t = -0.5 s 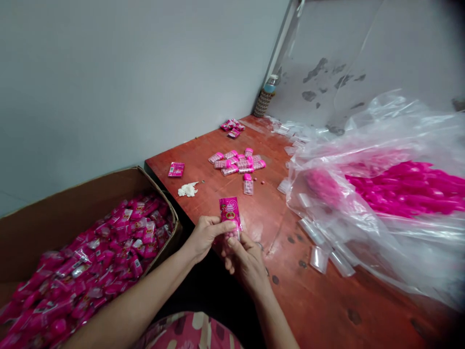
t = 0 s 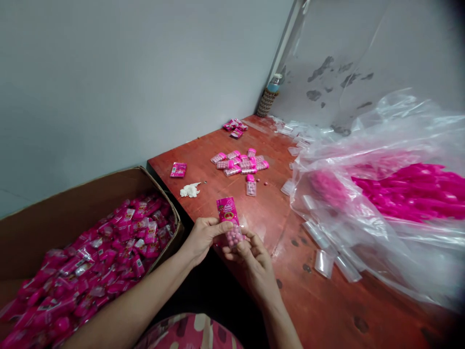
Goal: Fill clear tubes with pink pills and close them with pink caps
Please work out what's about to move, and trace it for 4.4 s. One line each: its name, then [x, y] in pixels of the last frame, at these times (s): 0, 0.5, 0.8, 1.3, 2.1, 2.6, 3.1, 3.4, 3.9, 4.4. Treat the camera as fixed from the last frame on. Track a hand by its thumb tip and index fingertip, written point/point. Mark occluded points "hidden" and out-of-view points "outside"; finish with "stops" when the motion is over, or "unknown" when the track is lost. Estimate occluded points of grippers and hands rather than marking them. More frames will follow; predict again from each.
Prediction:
pink printed pouch: [230, 220] [155, 209] hidden hidden hidden hidden hidden hidden hidden hidden
pink-capped tube of pills: [233, 236] [159, 210] hidden hidden hidden hidden hidden hidden hidden hidden
pink printed pouch: hidden [223, 235] [223, 235] [237, 231] [183, 198] [176, 195] [186, 212] [211, 216] [227, 223] [235, 225]
pink-capped tube of pills: hidden hidden hidden hidden hidden [227, 208] [235, 213] [233, 234] stops
left hand: [235, 226]/[235, 232] [174, 219]/[187, 217] [240, 245]/[241, 225] [243, 237]/[241, 215] [203, 213]/[204, 218] [192, 205]/[194, 208] [200, 206]/[200, 208] [217, 209]/[218, 211] [228, 213]/[231, 220] [238, 226]/[237, 231]
right hand: [239, 241]/[237, 231] [244, 235]/[244, 233] [261, 238]/[260, 240] [251, 224]/[253, 217] [217, 167]/[214, 168] [237, 201]/[242, 196] [230, 218]/[231, 221] [229, 243]/[230, 242] [231, 241]/[230, 242] [234, 243]/[232, 244]

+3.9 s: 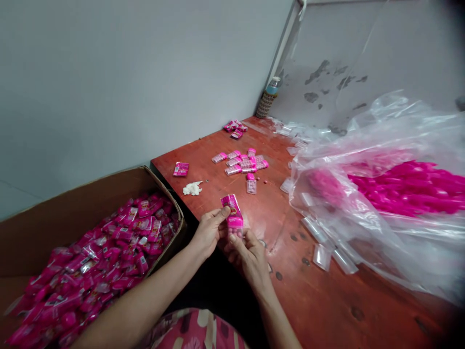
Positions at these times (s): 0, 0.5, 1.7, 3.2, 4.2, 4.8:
pink printed pouch: [232, 209] [238, 213] [236, 223] hidden hidden hidden
pink printed pouch: hidden hidden hidden [229, 226] [214, 221] [210, 216]
small stack of pink pouches: [220, 227] [220, 227] [220, 227] hidden [239, 223] [228, 221]
left hand: [230, 208]/[233, 214] [240, 220]/[239, 226] [234, 229]/[238, 241] [227, 230]/[229, 219] [214, 214]/[217, 222] [208, 210]/[213, 216]
right hand: [234, 235]/[233, 236] [236, 236]/[235, 238] [238, 242]/[234, 250] [246, 238]/[244, 240] [235, 222]/[241, 214] [218, 209]/[218, 209]

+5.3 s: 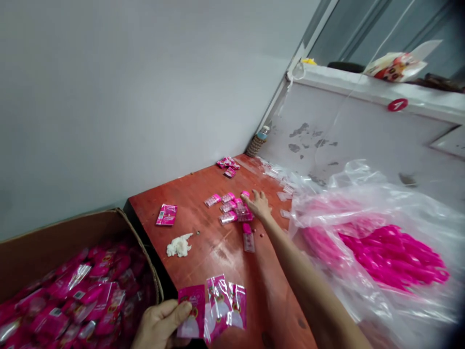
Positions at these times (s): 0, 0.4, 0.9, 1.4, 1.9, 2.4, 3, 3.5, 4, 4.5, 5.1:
pink printed pouch: [191, 311] [207, 298] [224, 284] [254, 258] [251, 266] [256, 272] stops
clear tube of pink pills: [248, 242] [248, 242] [248, 242] [249, 243] [249, 244] [245, 248] [244, 253] [247, 255] stops
pink cap: [247, 229] [247, 229] [247, 229] [249, 232] [250, 236] [285, 241] [268, 245] stops
bunch of pink-capped tubes: [232, 207] [219, 208] [218, 215] stops
right hand: [243, 195]/[253, 191] [218, 201]/[221, 190] [256, 224]/[253, 223] [254, 235]/[245, 226] [259, 240]/[260, 238] [294, 251]/[291, 241] [304, 282]/[294, 270] [298, 278]/[289, 275] [265, 253]/[261, 247] [263, 246]/[257, 242] [264, 249]/[257, 241]

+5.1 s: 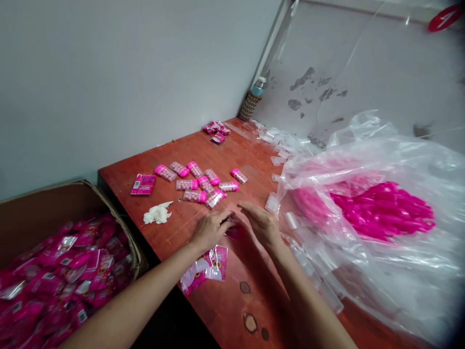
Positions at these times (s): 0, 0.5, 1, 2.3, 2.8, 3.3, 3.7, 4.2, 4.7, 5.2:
pink printed pouch: hidden hidden hidden hidden hidden outside [238, 338] [238, 338] [232, 309] [231, 315]
clear tube of pink pills: [231, 218] [233, 217] [233, 218] [235, 220] [250, 218] outside [318, 328] [310, 307] [291, 263] [237, 275]
left hand: [233, 222]/[237, 215] [234, 221]/[238, 215] [233, 222]/[236, 215] [236, 223]/[236, 214] [252, 220]/[248, 212] outside/[334, 346] [323, 337]/[331, 322] [309, 305]/[315, 295] [292, 265]/[292, 248] [233, 272]/[237, 250]
right hand: [245, 211]/[237, 204] [229, 195]/[225, 191] [239, 204]/[234, 203] [289, 245]/[285, 232] unknown

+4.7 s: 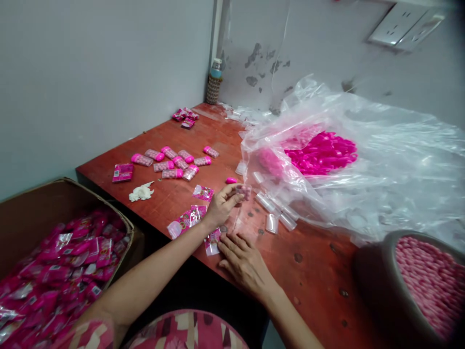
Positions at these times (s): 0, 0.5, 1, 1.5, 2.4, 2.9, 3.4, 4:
pink printed pouch: [213, 242] [209, 242] [209, 242] [209, 242] [209, 242] [216, 243] [209, 251] [195, 235]
clear tube of pink pills: [242, 194] [204, 208] [206, 223] [206, 245] [237, 233] [239, 232] [240, 231] [233, 231]
pink cap: [231, 181] [229, 182] [216, 217] [216, 244] [242, 223] [243, 224] [243, 226] [233, 223]
left hand: [243, 195]/[245, 187] [201, 208]/[205, 197] [205, 225]/[212, 216] [207, 250]/[217, 243] [213, 254]/[213, 240] [211, 254]/[211, 233] [209, 254]/[209, 263] [194, 230]/[195, 231]
right hand: [220, 263]/[216, 246] [233, 185]/[230, 178] [217, 223]/[212, 212] [221, 253]/[211, 236] [245, 226]/[245, 215] [223, 235]/[224, 223] [222, 241]/[220, 233] [230, 233]/[234, 228]

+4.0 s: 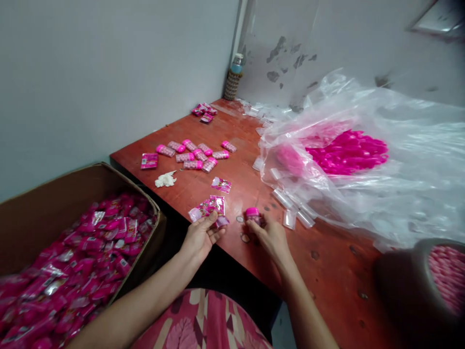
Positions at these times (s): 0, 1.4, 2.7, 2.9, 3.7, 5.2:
pink printed pouch: [217, 218] [230, 215] [229, 212] [230, 212] [192, 218] hidden
clear tube of pink pills: [252, 219] [235, 234] [234, 228] [234, 229] [198, 226] hidden
pink cap: [252, 211] [233, 225] [230, 215] [232, 217] [189, 218] hidden
left hand: [216, 213]/[217, 215] [237, 223]/[236, 228] [228, 212]/[233, 217] [231, 214]/[234, 219] [188, 228]/[198, 228] [181, 210]/[183, 216]
right hand: [249, 220]/[252, 217] [233, 236]/[231, 237] [239, 236]/[238, 228] [239, 235]/[237, 228] [221, 233]/[224, 228] [188, 170]/[187, 166]

